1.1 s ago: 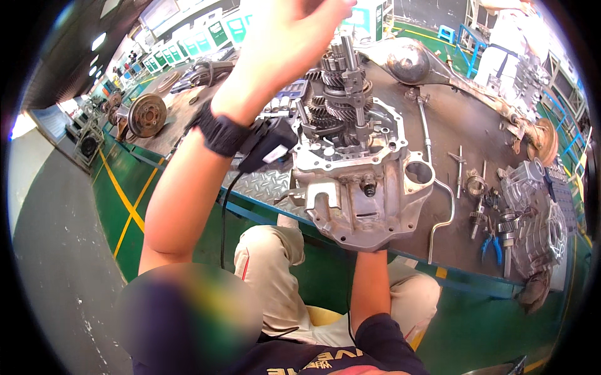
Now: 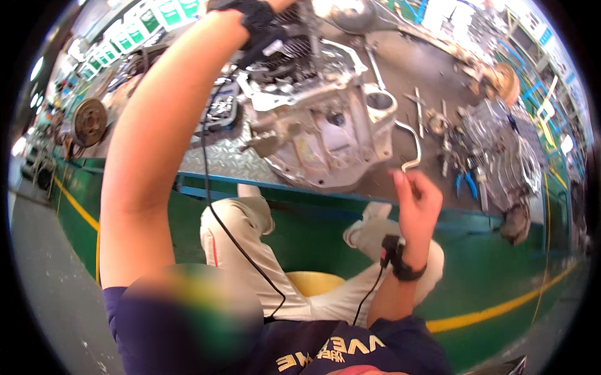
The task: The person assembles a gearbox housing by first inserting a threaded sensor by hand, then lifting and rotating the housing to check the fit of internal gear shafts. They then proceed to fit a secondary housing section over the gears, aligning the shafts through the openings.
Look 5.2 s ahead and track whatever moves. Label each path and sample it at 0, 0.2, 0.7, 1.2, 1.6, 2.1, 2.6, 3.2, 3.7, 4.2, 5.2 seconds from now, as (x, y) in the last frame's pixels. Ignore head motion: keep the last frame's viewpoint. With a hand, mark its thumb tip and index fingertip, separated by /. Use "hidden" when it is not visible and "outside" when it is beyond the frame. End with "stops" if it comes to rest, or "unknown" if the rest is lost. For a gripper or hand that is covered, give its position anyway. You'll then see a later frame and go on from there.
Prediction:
aluminium gearbox housing with gear shafts: (310, 94) (307, 96) (305, 91) (301, 97) (306, 92) (316, 126) (318, 132) (317, 135) (315, 134) (319, 137) (317, 132)
left hand: outside outside (225, 25)/(223, 19) (262, 94)/(251, 73) (260, 100)/(254, 72) (285, 136)/(278, 98) (289, 144)/(282, 97) (273, 138)/(272, 104) (279, 130)/(272, 98) (293, 125)/(277, 106) (284, 123)/(274, 93)
right hand: (396, 174)/(395, 177) (395, 144)/(388, 144) (355, 70)/(369, 56) (342, 70)/(345, 49) (350, 78)/(344, 53) (369, 124)/(362, 90) (375, 145)/(373, 114) (378, 149)/(380, 121) (378, 140)/(385, 111) (380, 143)/(390, 114) (381, 144)/(380, 115)

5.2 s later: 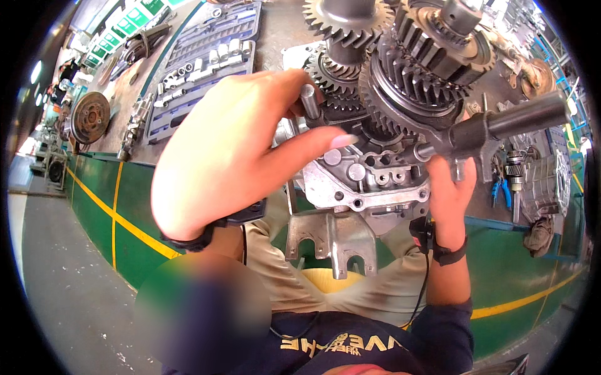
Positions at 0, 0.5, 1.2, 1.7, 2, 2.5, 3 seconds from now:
left hand: (321, 142)/(305, 97) (329, 131)/(305, 101) (323, 131)/(303, 101) (332, 137)/(297, 74) (335, 138)/(293, 73) (330, 135)/(297, 91) (341, 136)/(306, 85)
right hand: (432, 158)/(434, 122) (428, 159)/(432, 125) (424, 153)/(424, 131) (406, 174)/(435, 150) (399, 160)/(415, 139) (396, 153)/(414, 137) (404, 159)/(427, 150)

